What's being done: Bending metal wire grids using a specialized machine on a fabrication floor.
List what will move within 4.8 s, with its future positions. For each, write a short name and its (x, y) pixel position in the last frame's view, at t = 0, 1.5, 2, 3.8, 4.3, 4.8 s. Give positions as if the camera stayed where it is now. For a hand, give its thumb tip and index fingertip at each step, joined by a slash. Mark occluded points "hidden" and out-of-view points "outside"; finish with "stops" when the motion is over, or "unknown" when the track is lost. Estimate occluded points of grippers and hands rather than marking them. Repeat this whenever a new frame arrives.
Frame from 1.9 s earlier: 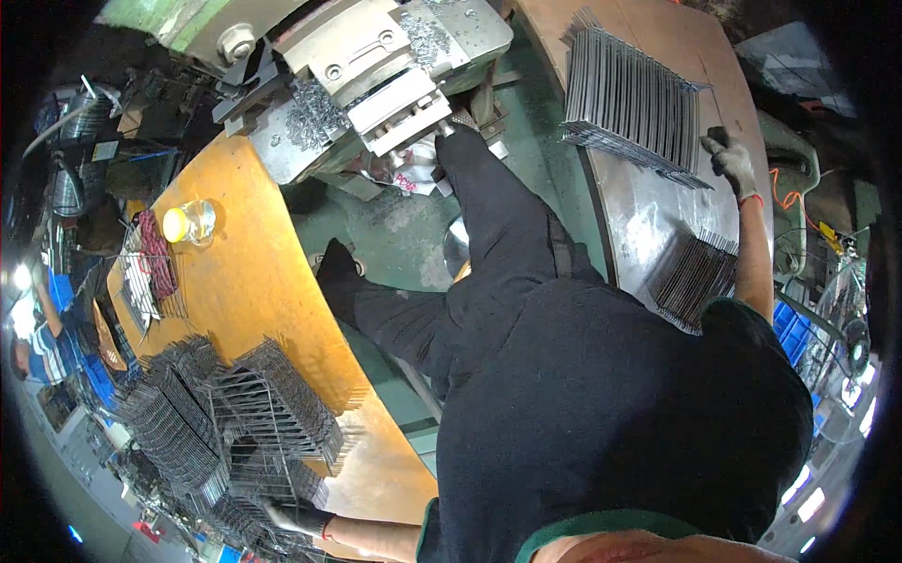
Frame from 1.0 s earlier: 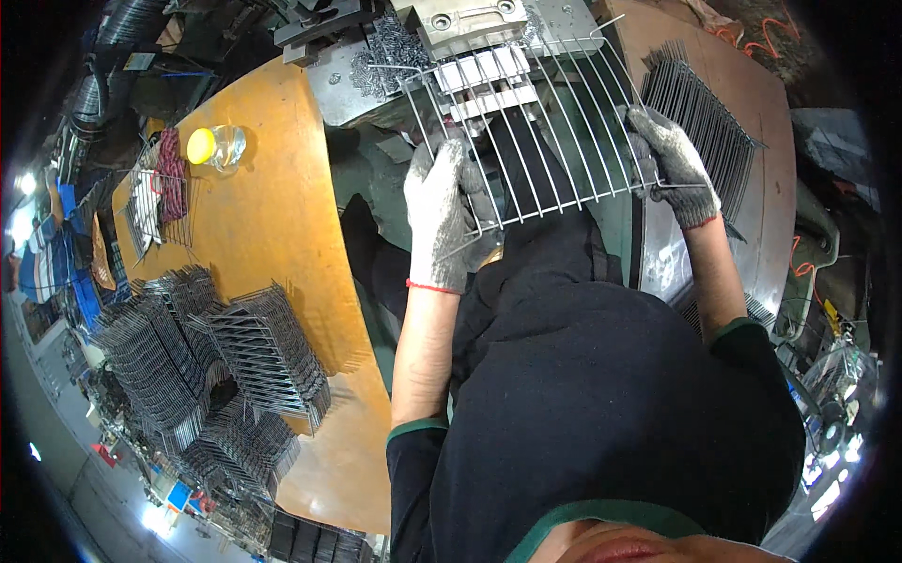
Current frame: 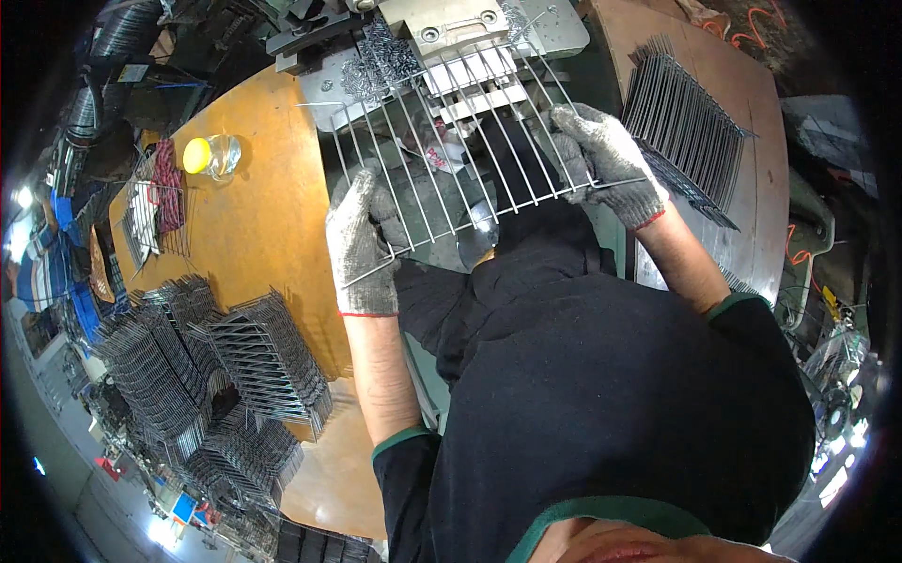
metal wire grid: (454, 148) (509, 127) (504, 129) hidden hidden hidden
metal wire grid: hidden hidden hidden (248, 331) (515, 140) (511, 129)
left hand: (368, 174)/(383, 169) (444, 138)/(452, 131) (418, 150)/(430, 143) (224, 437)/(210, 413) (444, 154)/(447, 140) (441, 138)/(452, 132)
right hand: (558, 116)/(542, 122) (616, 93)/(603, 98) (599, 98)/(585, 99) (691, 119)/(686, 102) (619, 117)/(603, 118) (621, 104)/(604, 107)

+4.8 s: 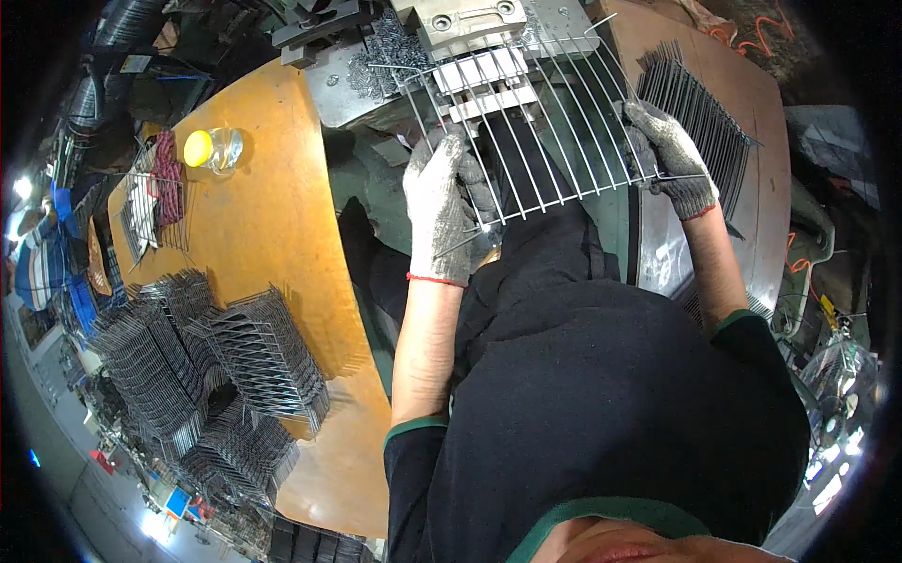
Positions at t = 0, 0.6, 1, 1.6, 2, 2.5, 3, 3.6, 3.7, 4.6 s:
metal wire grid: (521, 129) (475, 144) (456, 154) (512, 161) (526, 129) (522, 127) (469, 144) (617, 114) (689, 108) hidden
left hand: (451, 136)/(462, 130) (387, 163)/(404, 154) (355, 179)/(367, 164) (215, 163)/(233, 136) (454, 135)/(467, 134) (457, 138)/(470, 133) (385, 170)/(396, 165) (392, 192)/(420, 183) (409, 201)/(429, 197) (586, 180)/(563, 126)
right hand: (632, 109)/(615, 111) (582, 116)/(565, 120) (597, 126)/(582, 117) (630, 134)/(616, 122) (633, 111)/(617, 113) (631, 107)/(612, 110) (575, 117)/(560, 126) (722, 132)/(704, 124) (755, 157)/(741, 147) (739, 224)/(737, 208)

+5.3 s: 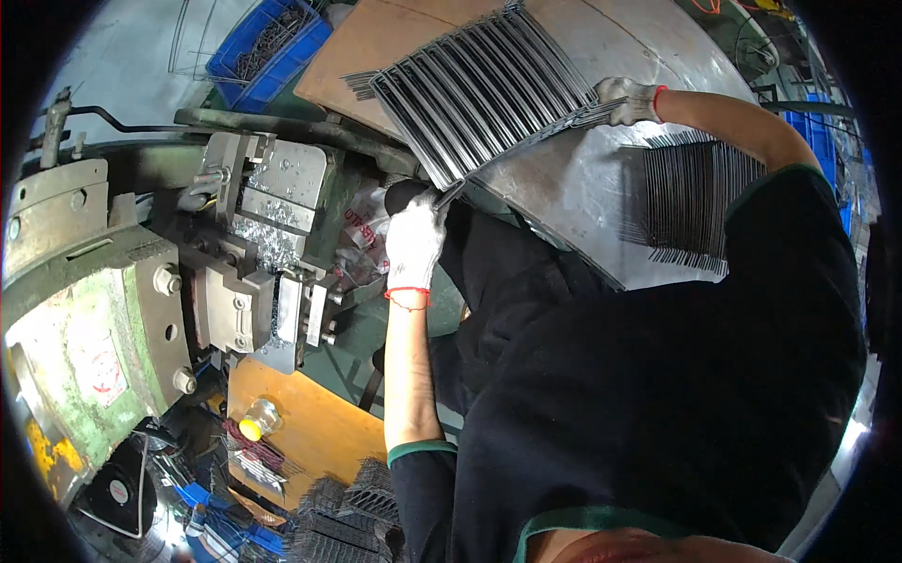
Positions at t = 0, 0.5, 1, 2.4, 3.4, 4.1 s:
left hand: (445, 206)/(431, 197) (463, 202)/(431, 189) (359, 140)/(385, 130) (432, 170)/(415, 146) (455, 196)/(420, 184) (441, 198)/(424, 189)
right hand: (604, 120)/(601, 115) (600, 127)/(599, 117) (543, 46)/(533, 57) (563, 87)/(529, 68) (589, 138)/(584, 102) (590, 123)/(588, 110)

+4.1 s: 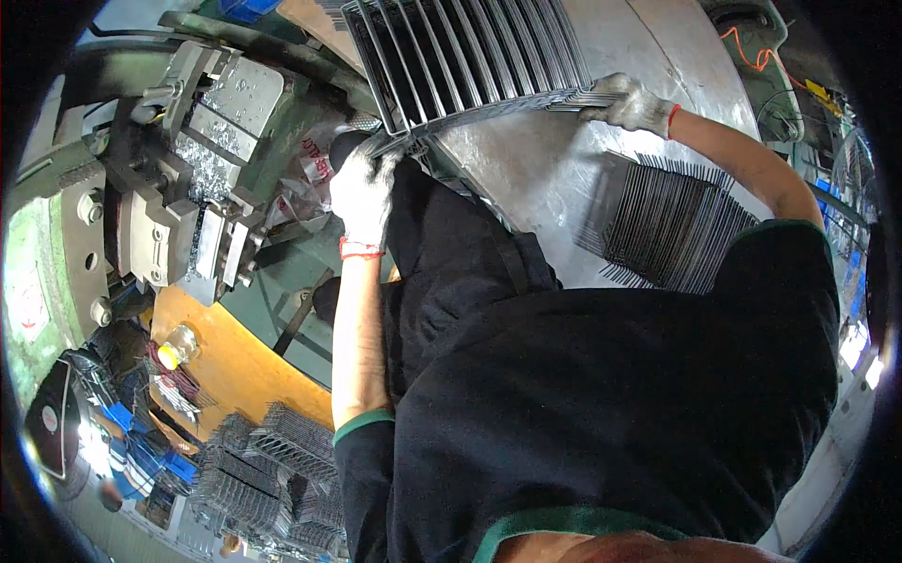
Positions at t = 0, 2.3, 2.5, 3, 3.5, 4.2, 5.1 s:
stack of metal wire grids: (465, 53) (747, 217) (754, 269) (722, 261) (736, 249) (742, 247) hidden
left hand: (395, 155)/(380, 140) (805, 189)/(769, 136) (823, 313)/(798, 264) (741, 263)/(717, 246) (652, 301)/(656, 268) (658, 305)/(656, 281) (280, 430)/(276, 415)
right hand: (583, 119)/(586, 105) (775, 298)/(757, 267) (790, 326)/(770, 301) (791, 286)/(774, 274) (719, 305)/(730, 293) (717, 290)/(725, 282) (358, 294)/(350, 283)

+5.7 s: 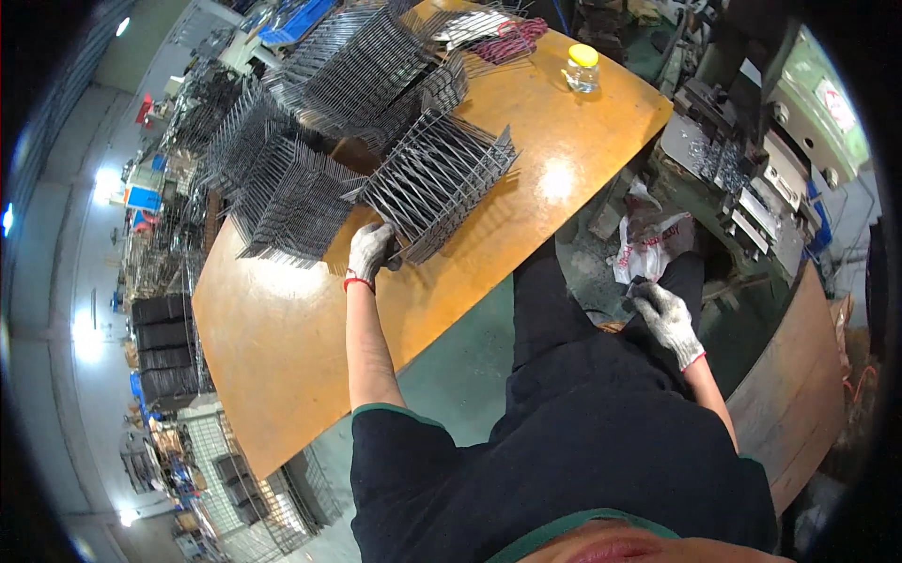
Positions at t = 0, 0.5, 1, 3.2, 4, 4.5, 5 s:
metal wire grid: (430, 172) (408, 157) (675, 264) (706, 247) (756, 264) (758, 261) (747, 259)
left hand: (393, 224)/(393, 236) (368, 207)/(384, 204) (602, 265)/(601, 240) (699, 173)/(699, 183) (720, 226)/(717, 236) (725, 227)/(727, 231) (714, 209)/(716, 216)
right hand: (639, 302)/(640, 292) (661, 310)/(663, 298) (733, 302)/(724, 289) (783, 304)/(778, 295) (787, 320)/(778, 313) (789, 316)/(781, 312) (785, 303)/(774, 301)

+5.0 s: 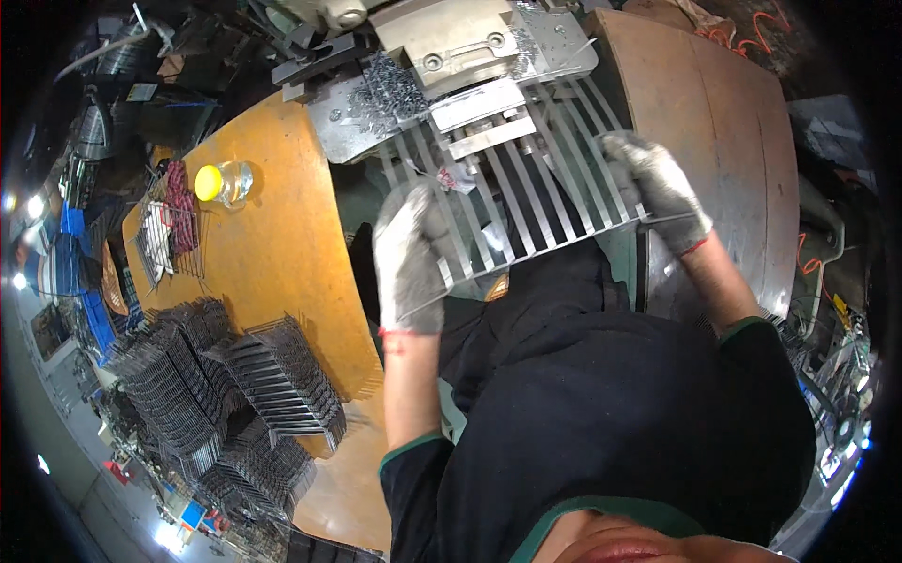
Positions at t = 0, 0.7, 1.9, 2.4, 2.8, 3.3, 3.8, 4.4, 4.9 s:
metal wire grid: (507, 180) (461, 188) (688, 148) (681, 144) stops
metal wire grid: hidden hidden hidden (266, 382) (260, 350) (524, 167) (522, 160) (502, 176) (449, 203)
left hand: (416, 194)/(428, 186) (375, 211)/(389, 203) (307, 441)/(298, 441) (298, 442)/(297, 444) (253, 446)/(245, 422) (437, 208)/(440, 186) (456, 181)/(462, 168) (413, 193)/(424, 184) (359, 233)/(372, 222)
right hand: (609, 138)/(592, 145) (565, 145)/(553, 151) (736, 171)/(725, 162) (733, 156)/(732, 154) (644, 142)/(620, 122) (638, 167)/(620, 154) (631, 127)/(614, 131) (603, 138)/(589, 143) (615, 135)/(595, 123)

